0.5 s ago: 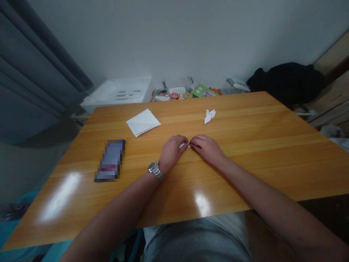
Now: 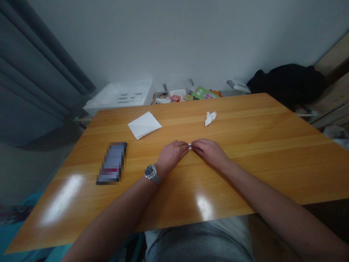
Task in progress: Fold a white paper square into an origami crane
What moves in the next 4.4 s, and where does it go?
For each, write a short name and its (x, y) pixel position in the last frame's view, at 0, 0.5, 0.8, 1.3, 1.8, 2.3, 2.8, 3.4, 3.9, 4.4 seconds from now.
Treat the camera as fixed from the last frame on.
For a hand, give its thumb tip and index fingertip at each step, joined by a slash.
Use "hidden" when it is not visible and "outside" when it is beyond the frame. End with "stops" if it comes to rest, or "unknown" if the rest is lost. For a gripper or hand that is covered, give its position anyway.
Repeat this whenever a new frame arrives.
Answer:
left hand: (189, 150)/(190, 149) (187, 153)/(191, 150) (185, 155)/(190, 149) (184, 158)/(191, 150) (184, 162)/(188, 150) (184, 162)/(187, 150) (184, 164)/(186, 151) (187, 156)/(188, 152) (186, 153)/(188, 153) (187, 153)/(188, 153)
right hand: (193, 149)/(191, 149) (195, 151)/(190, 150) (196, 151)/(190, 150) (195, 155)/(190, 149) (201, 154)/(193, 148) (201, 154)/(193, 147) (198, 159)/(193, 150) (194, 156)/(191, 154) (191, 151)/(191, 151) (191, 151)/(190, 152)

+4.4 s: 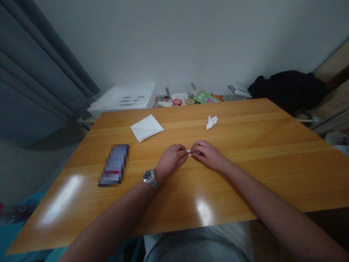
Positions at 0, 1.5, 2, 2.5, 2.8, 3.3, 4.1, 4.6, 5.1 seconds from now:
left hand: (188, 156)/(189, 156) (189, 154)/(187, 155) (186, 154)/(186, 154) (185, 154)/(185, 154) (181, 153)/(181, 154) (180, 152)/(179, 154) (182, 154)/(183, 150) (184, 153)/(184, 154) (187, 154)/(187, 155)

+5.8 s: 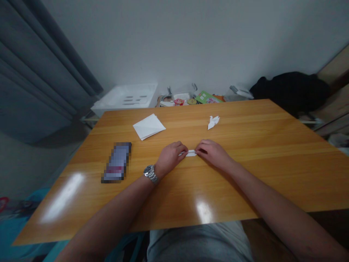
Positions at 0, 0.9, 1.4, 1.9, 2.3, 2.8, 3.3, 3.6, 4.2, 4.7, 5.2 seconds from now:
left hand: (187, 153)/(187, 153) (185, 153)/(188, 154) (186, 155)/(188, 153) (188, 154)/(189, 154) (188, 153)/(189, 153) (187, 152)/(188, 151) (187, 152)/(187, 152) (188, 152)/(187, 152) (189, 158)/(189, 154) (189, 160)/(190, 150) (190, 163)/(190, 150)
right hand: (196, 151)/(197, 153) (199, 150)/(199, 152) (195, 156)/(193, 152) (194, 152)/(194, 153) (193, 151)/(193, 152) (192, 150)/(192, 151) (191, 151)/(191, 153) (191, 153)/(191, 153) (193, 155)/(189, 152) (194, 153)/(190, 146) (192, 161)/(188, 146)

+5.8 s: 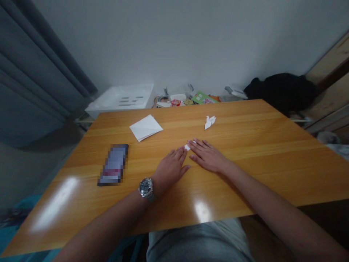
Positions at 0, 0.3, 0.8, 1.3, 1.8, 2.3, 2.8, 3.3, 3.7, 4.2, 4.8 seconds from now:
left hand: (189, 167)/(187, 151) (189, 166)/(188, 151) (191, 165)/(190, 149) (188, 167)/(185, 151) (181, 163)/(181, 153) (182, 160)/(180, 157) (184, 155)/(184, 153) (184, 154)/(183, 155) stops
right hand: (191, 157)/(187, 144) (196, 150)/(193, 139) (190, 156)/(186, 143) (190, 158)/(186, 143) (189, 159)/(185, 144) (190, 158)/(186, 145) (190, 157)/(185, 148) (191, 154)/(187, 153) (191, 155)/(188, 155) stops

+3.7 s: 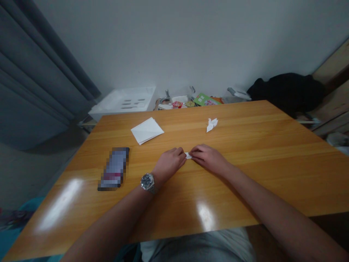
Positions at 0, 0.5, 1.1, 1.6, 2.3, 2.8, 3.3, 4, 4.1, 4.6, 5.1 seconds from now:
left hand: (186, 159)/(183, 160) (187, 159)/(182, 161) (187, 157)/(183, 159) (188, 157)/(184, 159) (187, 154)/(185, 155) (185, 151)/(185, 152) (182, 148)/(182, 150) (183, 147)/(183, 150) (183, 148)/(183, 150) (185, 152)/(182, 141) (190, 165)/(193, 154)
right hand: (193, 158)/(189, 158) (194, 158)/(191, 158) (194, 156)/(192, 157) (191, 157)/(191, 157) (193, 155)/(193, 155) (193, 152)/(193, 154) (196, 150)/(195, 151) (192, 153)/(189, 151) (193, 152)/(190, 151) (192, 154)/(192, 156) (193, 153)/(194, 155)

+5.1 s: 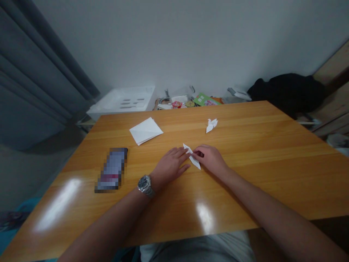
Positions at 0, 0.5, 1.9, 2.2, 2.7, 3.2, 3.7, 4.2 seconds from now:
right hand: (192, 154)/(194, 156) (194, 161)/(189, 156) (198, 167)/(188, 163) (197, 162)/(189, 159) (196, 159)/(189, 158) (194, 160)/(189, 159) (194, 157)/(189, 157) (194, 156)/(189, 157)

